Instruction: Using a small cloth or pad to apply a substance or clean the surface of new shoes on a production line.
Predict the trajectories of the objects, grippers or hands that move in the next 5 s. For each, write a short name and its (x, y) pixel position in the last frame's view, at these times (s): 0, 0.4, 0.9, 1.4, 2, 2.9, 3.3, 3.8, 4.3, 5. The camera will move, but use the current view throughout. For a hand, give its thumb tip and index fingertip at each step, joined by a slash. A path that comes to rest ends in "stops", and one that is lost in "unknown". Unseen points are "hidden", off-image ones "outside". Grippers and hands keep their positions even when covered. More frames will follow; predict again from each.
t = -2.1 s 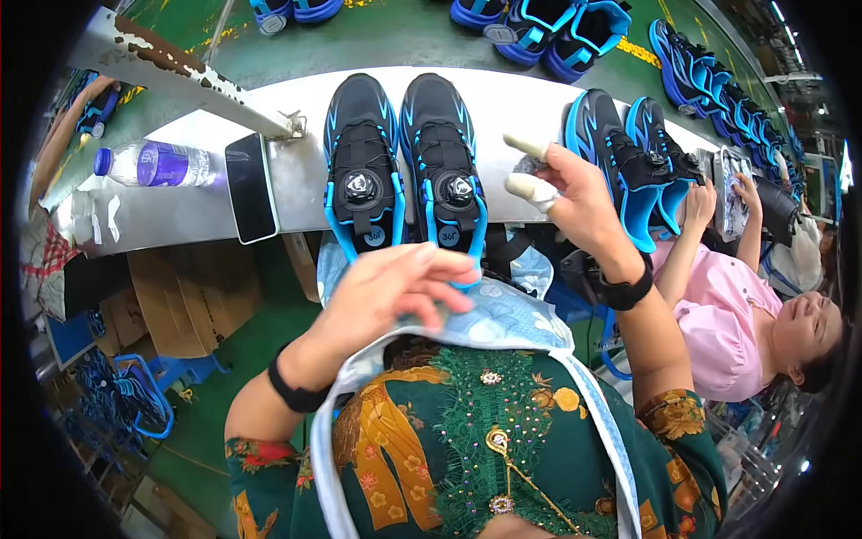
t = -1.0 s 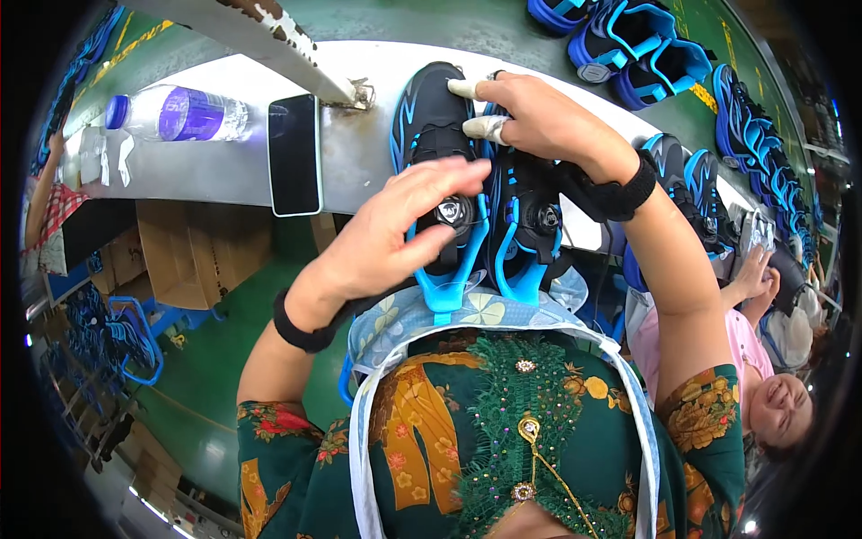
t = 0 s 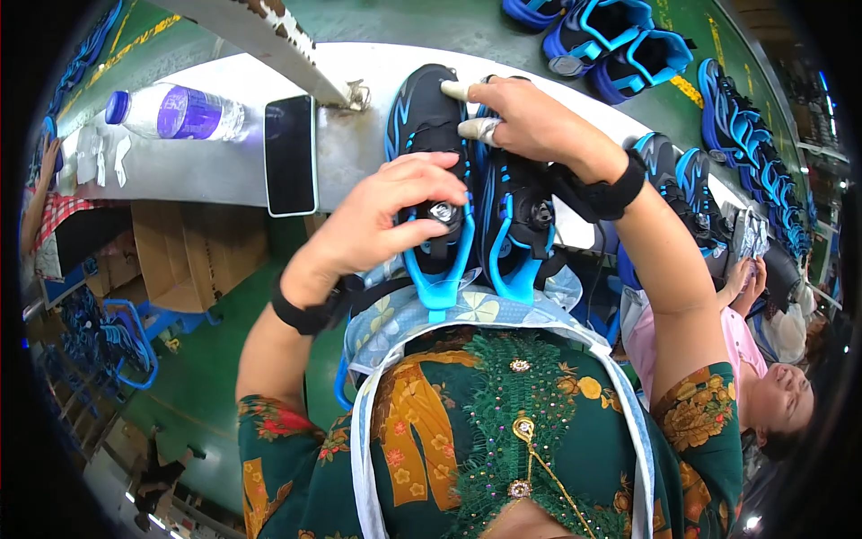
black and blue dial sneaker: (431, 182) (430, 170) (453, 121) outside outside stops
black and blue dial sneaker: (517, 199) (517, 199) (524, 191) (671, 14) (648, 7) stops
black and blue dial sneaker: hidden outside outside outside outside (468, 115) (468, 115) (438, 113) (452, 129) (451, 135)
black and blue dial sneaker: (536, 11) (536, 11) (536, 11) (536, 11) (529, 8) (527, 179) (541, 191) (546, 217) (546, 217) (560, 227)
black and blue dial sneaker: (586, 34) (586, 34) (653, 53) (645, 47) stops
black and blue dial sneaker: (644, 65) (644, 65) (697, 82) (724, 102) stops
left hand: (438, 235)/(458, 201) (442, 300)/(433, 239) (453, 217)/(486, 154) outside outside (480, 238)/(464, 245) (451, 227)/(455, 239) (373, 140)/(370, 113) (383, 160)/(377, 151) (460, 244)/(442, 216)
right hand: (461, 133)/(448, 96) (580, 60)/(599, 23) (645, 86)/(659, 76) (723, 137)/(726, 96) (652, 303)/(656, 250) (514, 211)/(492, 189) (483, 219)/(468, 186) (494, 111)/(470, 43) (453, 154)/(428, 132) (501, 207)/(490, 174)

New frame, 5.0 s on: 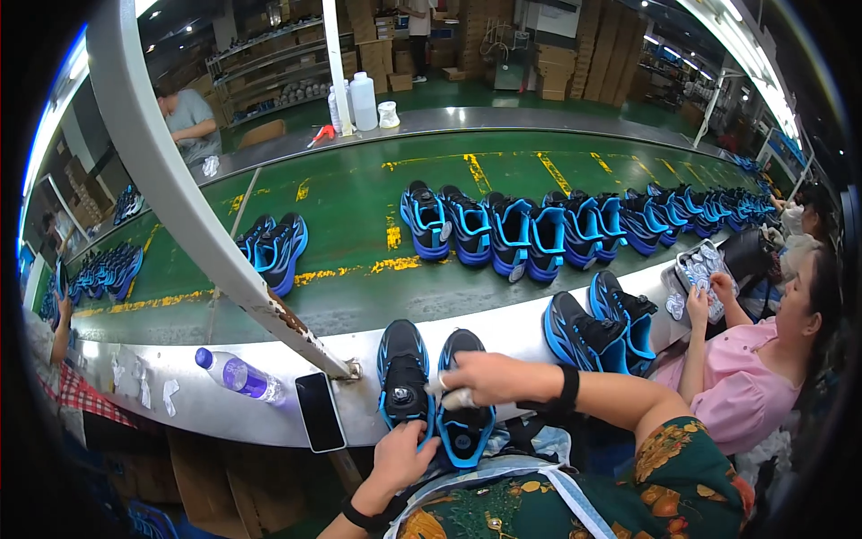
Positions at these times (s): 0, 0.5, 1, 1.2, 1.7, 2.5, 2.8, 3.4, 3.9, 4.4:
black and blue dial sneaker: (403, 377) (414, 394) (401, 390) stops
left hand: (440, 444)/(423, 431) (439, 412)/(434, 397) (413, 399)/(410, 382) (411, 410)/(418, 393) (408, 407)/(412, 383) (404, 411)/(411, 386) (404, 411)/(410, 386) (400, 412)/(406, 386) (407, 414)/(401, 376) (414, 416)/(407, 382)
right hand: (448, 407)/(435, 391) (475, 431)/(465, 412) (460, 415)/(468, 397) (465, 426)/(466, 403) (464, 421)/(471, 402) (466, 413)/(472, 394) (455, 419)/(467, 401) (464, 417)/(469, 396) (452, 384)/(439, 362) (436, 376)/(405, 351)

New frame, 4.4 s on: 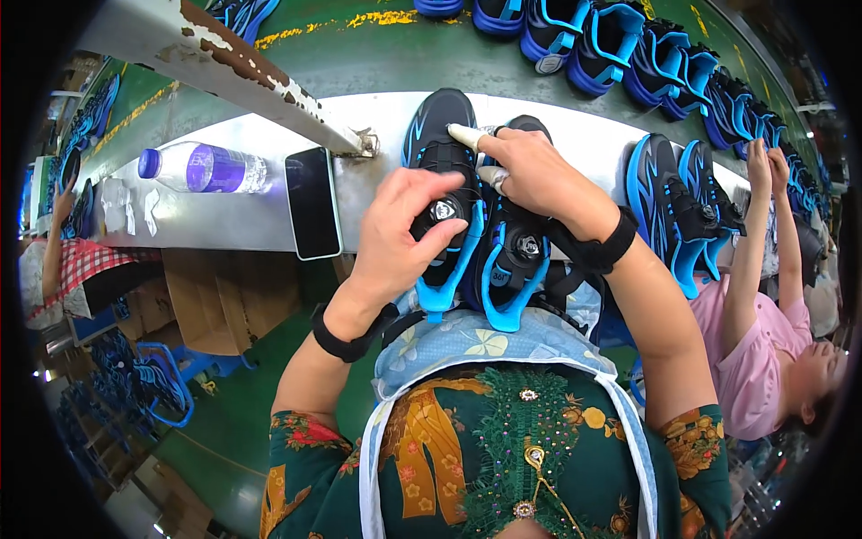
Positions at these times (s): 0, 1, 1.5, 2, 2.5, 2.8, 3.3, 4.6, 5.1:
black and blue dial sneaker: (517, 229) (517, 229) (517, 229) (517, 229) (517, 229) (517, 229) (517, 229) (521, 217) (532, 215)
left hand: (455, 232)/(456, 178) (433, 241)/(458, 207) (439, 243)/(455, 202) (431, 235)/(462, 212) (415, 235)/(439, 245) (419, 242)/(444, 245) (427, 241)/(450, 245) (499, 262)/(511, 267) (517, 258)/(527, 257)
right hand: (491, 174)/(457, 130) (484, 172)/(455, 123) (484, 174)/(454, 125) (491, 172)/(454, 125) (435, 231)/(424, 212) (450, 229)/(430, 204) (465, 224)/(456, 204) (526, 260)/(514, 221) (535, 259)/(524, 219)

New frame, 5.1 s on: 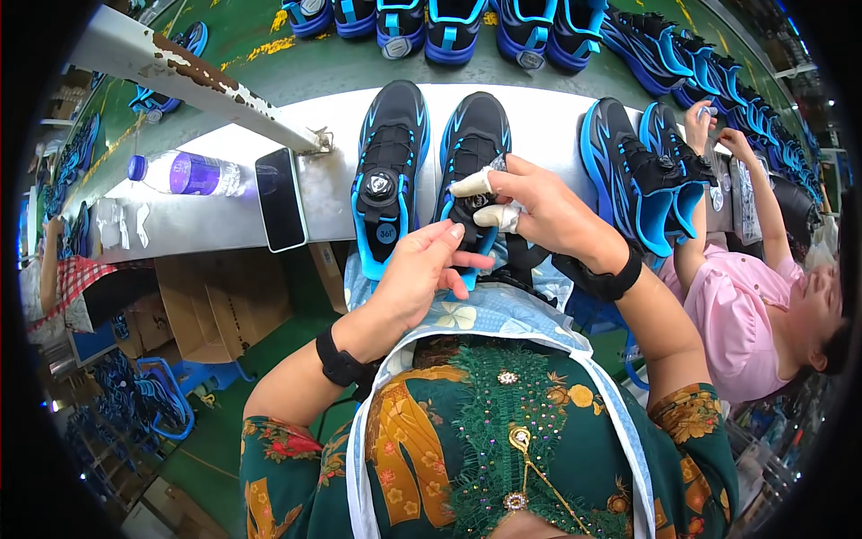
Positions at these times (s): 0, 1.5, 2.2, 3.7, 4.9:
black and blue dial sneaker: (389, 175) (382, 171) (367, 66) outside outside
black and blue dial sneaker: (471, 183) (472, 191) (443, 107) outside outside
black and blue dial sneaker: (400, 27) (400, 27) (488, 5) (398, 121) (398, 121)
black and blue dial sneaker: (454, 30) (454, 30) outside (470, 177) (486, 155)
left hand: (461, 227)/(476, 228) (413, 261)/(410, 217) (374, 139)/(393, 91) (435, 249)/(446, 248) (477, 255)/(487, 222)
right hand: (478, 225)/(462, 187) (451, 124)/(423, 78) (560, 31)/(539, 21) (506, 203)/(476, 194) (507, 288)/(460, 274)

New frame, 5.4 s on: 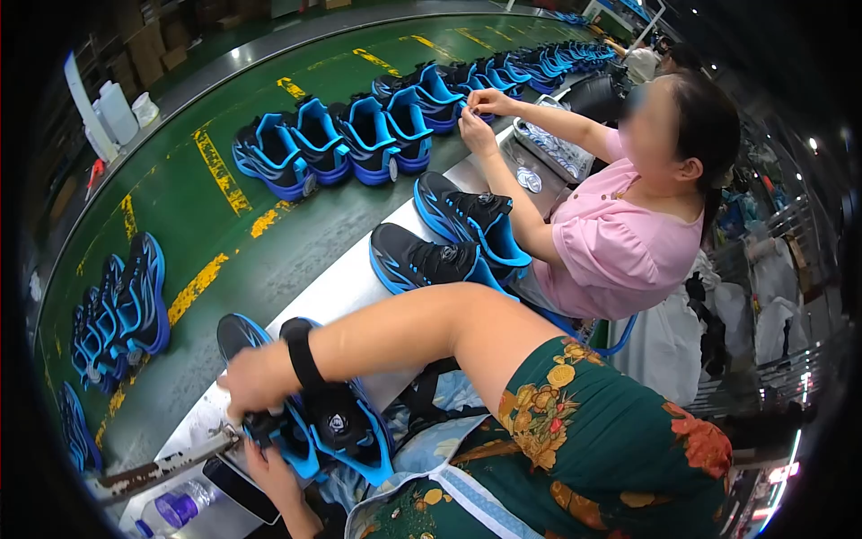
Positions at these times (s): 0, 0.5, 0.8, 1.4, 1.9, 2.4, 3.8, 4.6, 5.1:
black and blue dial sneaker: (263, 398) (269, 378) (268, 376) (278, 376) (282, 386) (291, 383) (295, 372) (291, 392) (291, 392)
black and blue dial sneaker: (339, 411) (339, 411) (339, 411) (356, 380) (329, 393) (347, 395) (374, 362) (335, 406) (341, 399)
left hand: (269, 438)/(258, 423) (275, 443)/(289, 445) (286, 439)/(290, 433) (342, 451)/(324, 429) (291, 406)/(277, 389) (312, 403)/(302, 386) (296, 402)/(293, 381) (363, 434)/(378, 424) (368, 413)/(381, 401)
right hand: (267, 408)/(236, 412) (289, 418)/(269, 412) (288, 411)/(285, 404) (364, 416)/(337, 405) (376, 412)/(347, 401) (373, 411)/(351, 404) (363, 400)/(355, 387) (371, 407)/(348, 395) (379, 395)/(361, 381)

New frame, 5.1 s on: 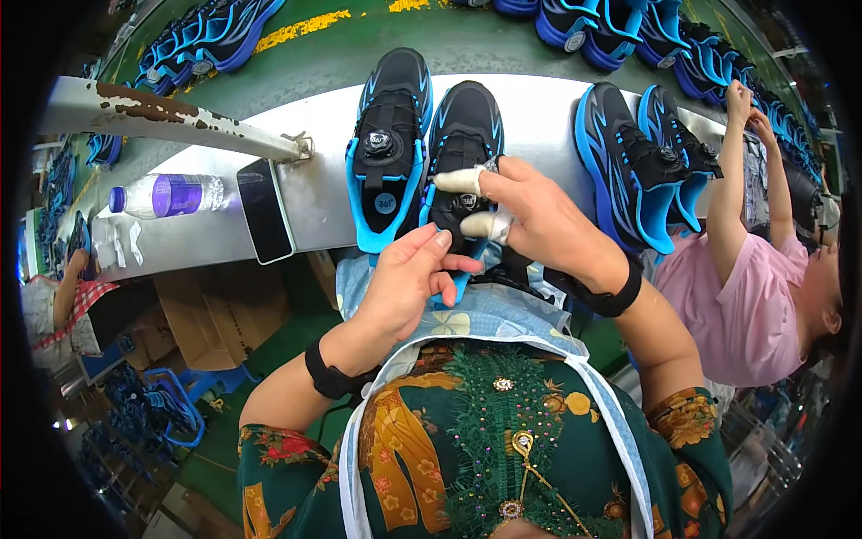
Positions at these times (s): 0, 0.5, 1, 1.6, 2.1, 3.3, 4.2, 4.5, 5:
left hand: (444, 231)/(465, 231) (459, 230)/(479, 236) (461, 232)/(476, 240) (447, 221)/(477, 231) (455, 225)/(480, 239) (429, 225)/(447, 235) (401, 165)/(401, 107) (408, 177)/(404, 127) (395, 171)/(393, 129)
right hand: (474, 222)/(471, 194) (471, 214)/(478, 189) (477, 218)/(472, 179) (461, 229)/(457, 190) (479, 227)/(459, 198) (513, 199)/(470, 155) (413, 96)/(395, 71) stops

